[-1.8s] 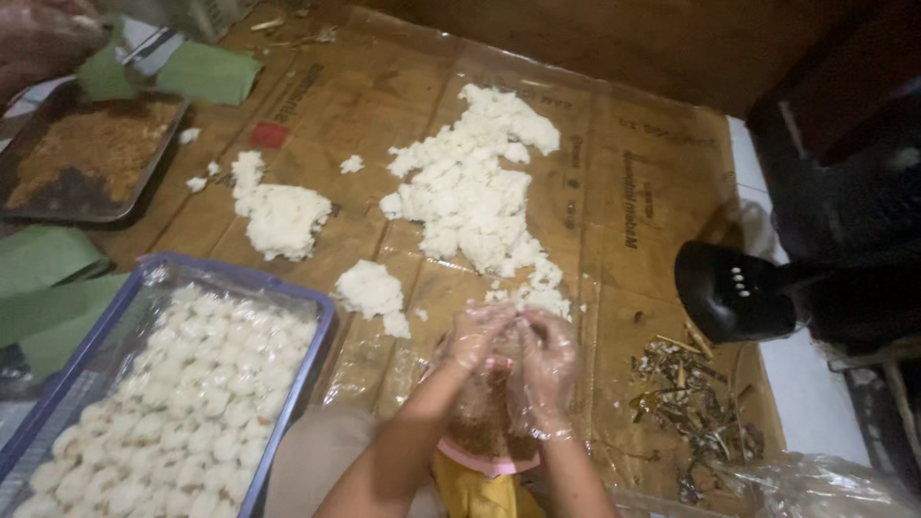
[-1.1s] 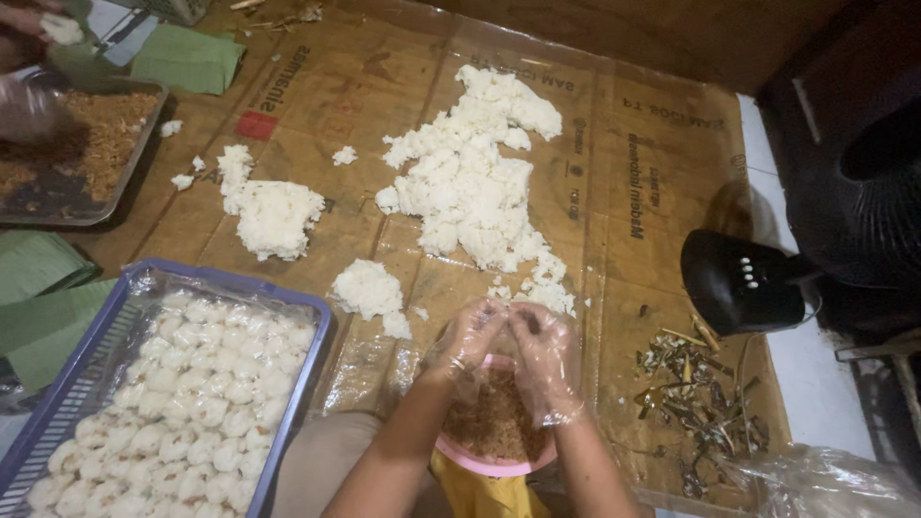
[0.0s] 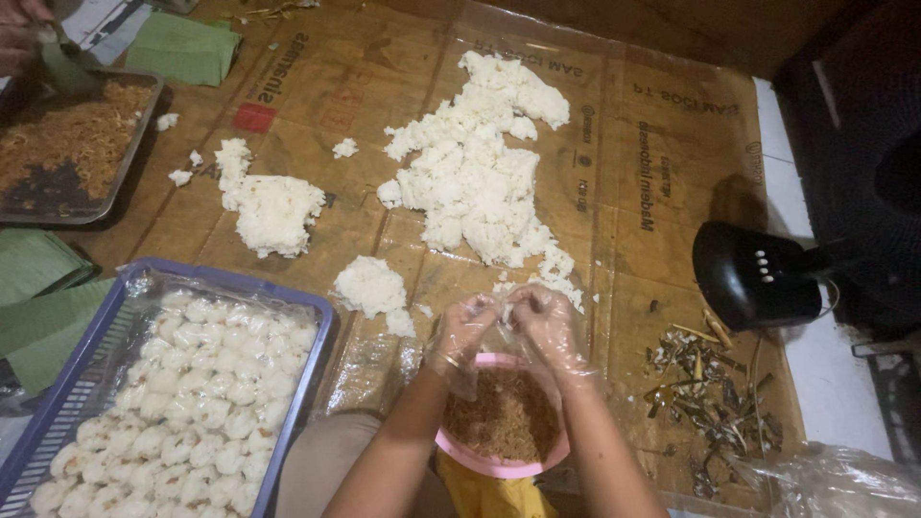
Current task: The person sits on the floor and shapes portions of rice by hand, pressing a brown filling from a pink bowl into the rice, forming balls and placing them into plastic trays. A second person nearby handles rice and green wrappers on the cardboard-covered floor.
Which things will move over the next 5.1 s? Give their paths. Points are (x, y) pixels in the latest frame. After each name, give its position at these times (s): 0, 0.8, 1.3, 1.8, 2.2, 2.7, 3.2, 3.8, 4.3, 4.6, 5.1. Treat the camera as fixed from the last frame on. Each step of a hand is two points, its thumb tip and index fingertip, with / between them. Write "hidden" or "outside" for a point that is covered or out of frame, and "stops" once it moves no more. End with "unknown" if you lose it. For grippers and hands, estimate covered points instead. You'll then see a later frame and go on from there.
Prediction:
small heap of loose rice: (554, 279) (554, 279) (554, 279) (554, 279) (511, 317) (514, 310) (513, 302) (524, 299) (522, 297) (525, 298) (527, 304)
left hand: (502, 303)/(508, 305) (493, 309)/(495, 308) (490, 304)/(484, 292) (441, 289)/(437, 277) (470, 340)/(454, 348) (469, 352)/(459, 354) (471, 356)/(459, 351) (458, 354)/(456, 345) (449, 354)/(441, 353) (458, 344)/(454, 348) (440, 350)/(440, 347)
right hand: (510, 307)/(502, 301) (515, 317)/(510, 308) (497, 306)/(492, 304) (630, 333)/(638, 312) (528, 347)/(495, 318) (524, 263)/(530, 241) (480, 249)/(500, 238) (551, 322)/(552, 306) (539, 342)/(576, 298) (587, 285)/(624, 274) (576, 295)/(580, 284)

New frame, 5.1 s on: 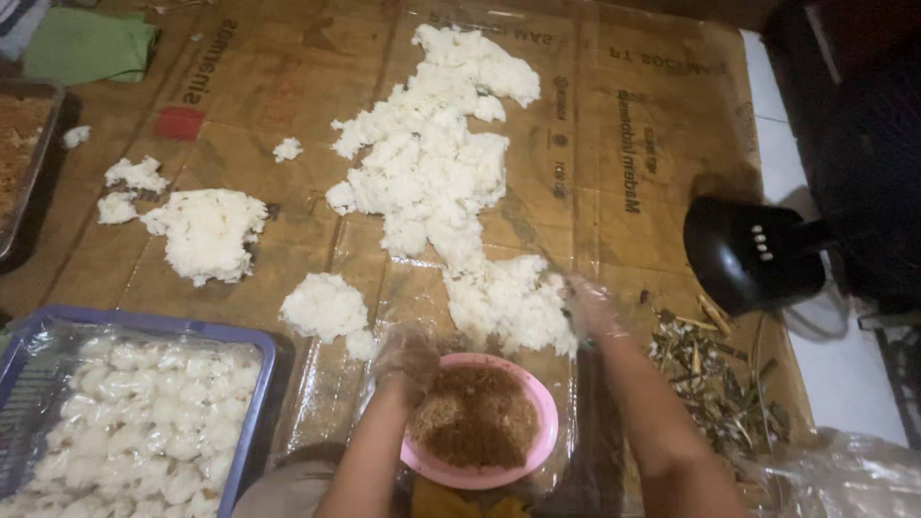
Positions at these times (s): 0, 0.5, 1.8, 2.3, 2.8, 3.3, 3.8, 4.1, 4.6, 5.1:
left hand: (422, 361)/(421, 356) (432, 324)/(422, 312) (441, 327)/(470, 329) (452, 331)/(456, 321) (456, 343)/(463, 331) (464, 349)/(471, 327) (457, 338)/(465, 337) (454, 328)/(472, 326) (451, 331)/(463, 328) (451, 336)/(466, 335)
right hand: (563, 288)/(567, 275) (560, 329)/(557, 324) (460, 396)/(469, 358) (478, 385)/(489, 349) (489, 384)/(494, 393) (485, 367)/(474, 358) (470, 424)/(465, 421) (473, 421)/(471, 419) (473, 385)/(465, 370) (481, 362)/(480, 352)

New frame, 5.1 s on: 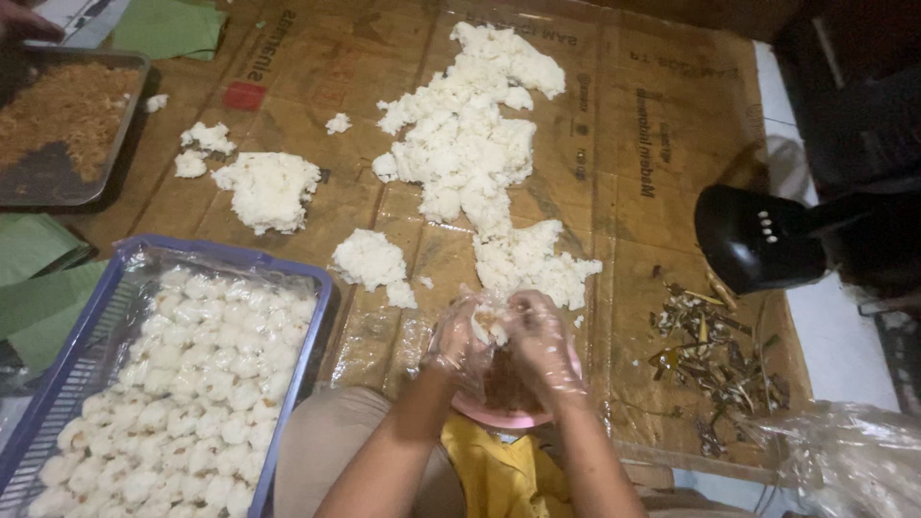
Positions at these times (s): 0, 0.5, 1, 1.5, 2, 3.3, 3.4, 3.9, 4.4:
hand-shaped rice ball: (489, 322) (483, 311) (476, 299) (478, 307) (479, 314) hidden hidden hidden hidden
left hand: (474, 302)/(487, 303) (475, 311)/(486, 321) (457, 294)/(475, 303) (480, 297)/(480, 297) (472, 285)/(484, 289) (402, 287)/(383, 269) (479, 283)/(465, 264) (485, 296)/(476, 286) (486, 292)/(477, 285)
right hand: (504, 318)/(503, 310) (448, 359)/(460, 315) (490, 301)/(483, 281) (486, 336)/(479, 304) (499, 303)/(494, 295) (550, 309)/(566, 291) (555, 313)/(568, 295) (595, 274)/(596, 267) (571, 298)/(573, 285)

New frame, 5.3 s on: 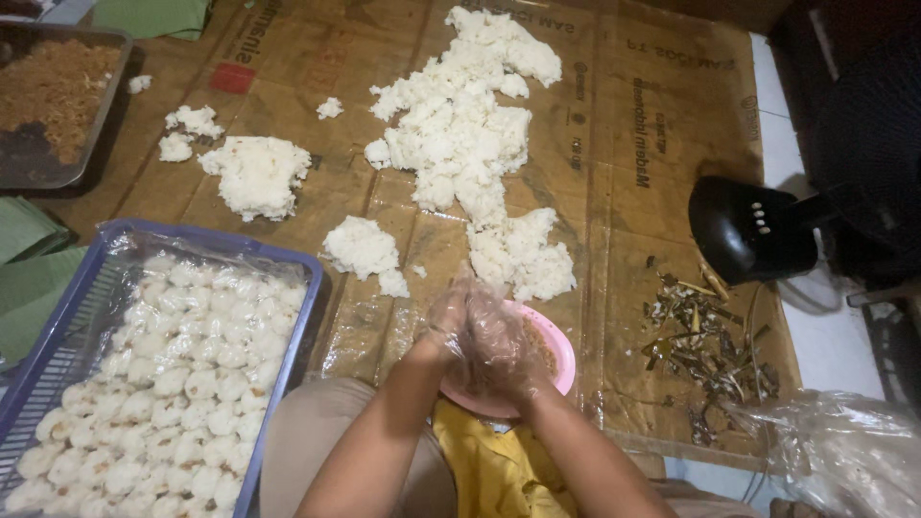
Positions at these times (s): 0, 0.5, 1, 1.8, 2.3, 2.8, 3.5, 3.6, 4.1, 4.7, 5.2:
left hand: (467, 277)/(493, 294) (489, 289)/(485, 276) (479, 284)/(498, 287) (486, 293)/(501, 285) (484, 287)/(497, 302) (485, 278)/(488, 296) (476, 277)/(482, 281) (475, 281)/(482, 281) (483, 276)/(489, 268) (404, 245)/(400, 231) (226, 365)/(218, 363)
right hand: (459, 321)/(458, 307) (493, 348)/(490, 333) (503, 315)/(499, 316) (509, 341)/(497, 345) (516, 311)/(506, 304) (474, 315)/(474, 305) (479, 317)/(474, 292) (484, 323)/(477, 303) (498, 305)/(487, 295) (517, 306)/(519, 307) (620, 339)/(617, 322)

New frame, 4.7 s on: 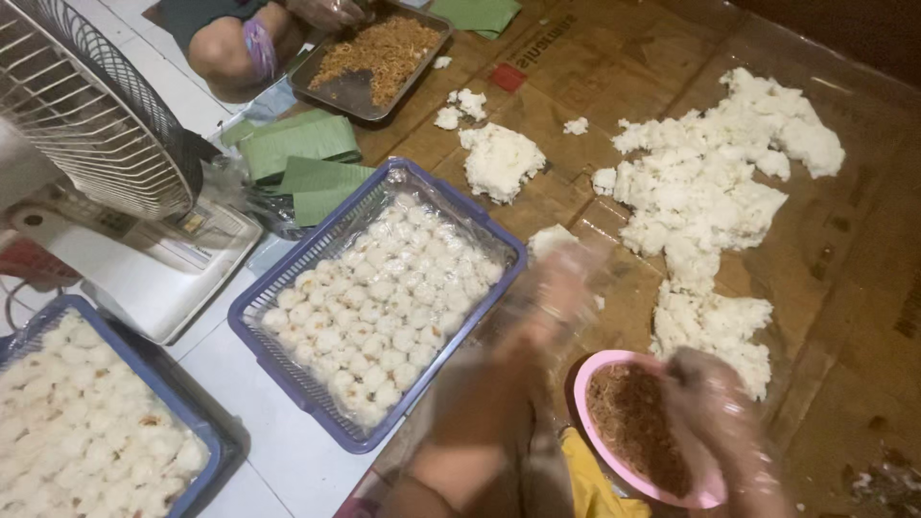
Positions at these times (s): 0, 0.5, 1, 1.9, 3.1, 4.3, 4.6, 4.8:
hand-shaped rice ball: hidden hidden hidden hidden (631, 359) (646, 359) (650, 359) (646, 344)
left hand: (582, 270)/(582, 256) (388, 299)/(382, 294) (536, 273)/(525, 247) (640, 336)/(634, 336) (634, 350)/(623, 342) (653, 376)/(634, 375) (645, 338)/(644, 359) (637, 322)/(646, 339)
right hand: (670, 385)/(670, 386) (771, 486)/(774, 466) (707, 398)/(721, 386) (723, 343)/(728, 334) (635, 417)/(641, 433) (620, 386)/(634, 359) (687, 358)/(658, 360) (656, 356)/(659, 332)

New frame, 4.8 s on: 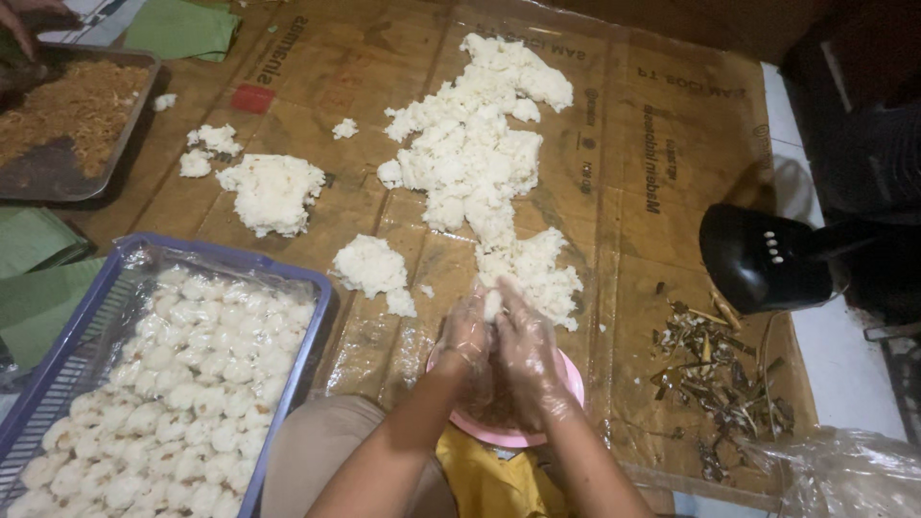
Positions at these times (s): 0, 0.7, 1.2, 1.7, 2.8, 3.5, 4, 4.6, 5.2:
left hand: (480, 287)/(495, 297) (475, 282)/(505, 300) (483, 310)/(490, 321) (528, 304)/(529, 304) (464, 280)/(449, 258) (497, 300)/(492, 304) (494, 300)/(490, 303) (482, 296)/(503, 303) (495, 326)/(499, 311)
right hand: (499, 314)/(494, 292) (513, 320)/(507, 297) (490, 330)/(483, 328) (549, 287)/(555, 290) (562, 278)/(566, 270) (560, 282)/(561, 278) (536, 296)/(540, 290) (488, 341)/(491, 321) (514, 349)/(512, 353)

